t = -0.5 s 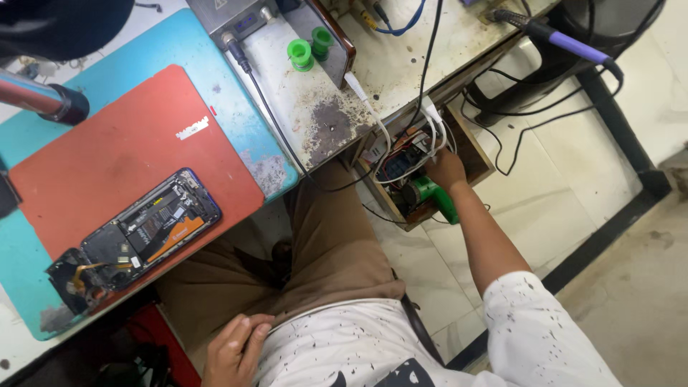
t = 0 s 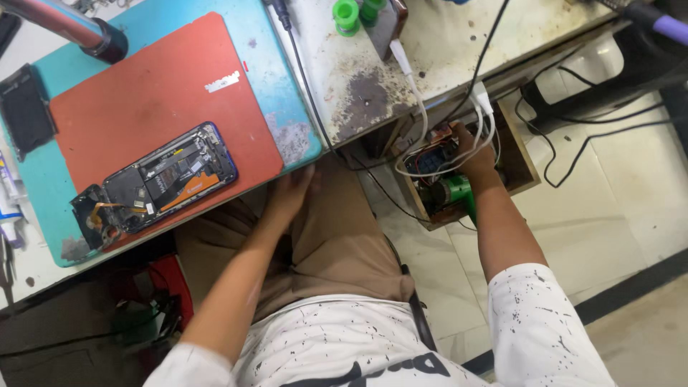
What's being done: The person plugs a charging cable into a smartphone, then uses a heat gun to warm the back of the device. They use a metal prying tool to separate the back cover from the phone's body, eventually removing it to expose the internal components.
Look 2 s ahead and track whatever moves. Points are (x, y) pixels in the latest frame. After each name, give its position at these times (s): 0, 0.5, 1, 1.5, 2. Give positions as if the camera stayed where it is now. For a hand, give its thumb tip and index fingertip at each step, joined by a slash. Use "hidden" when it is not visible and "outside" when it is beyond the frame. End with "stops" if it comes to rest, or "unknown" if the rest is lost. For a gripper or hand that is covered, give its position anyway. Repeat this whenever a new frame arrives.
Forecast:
thin black cable: hidden (467, 219) (497, 268) (522, 260) (534, 184)
left hand: (314, 179)/(312, 174) (343, 164)/(338, 167) (491, 280)/(492, 274) (587, 243)/(621, 230) (455, 210)/(481, 200)
right hand: (455, 149)/(455, 127) (468, 210)/(463, 198) (449, 258)/(447, 234) (464, 274)/(471, 256) (508, 181)/(523, 166)

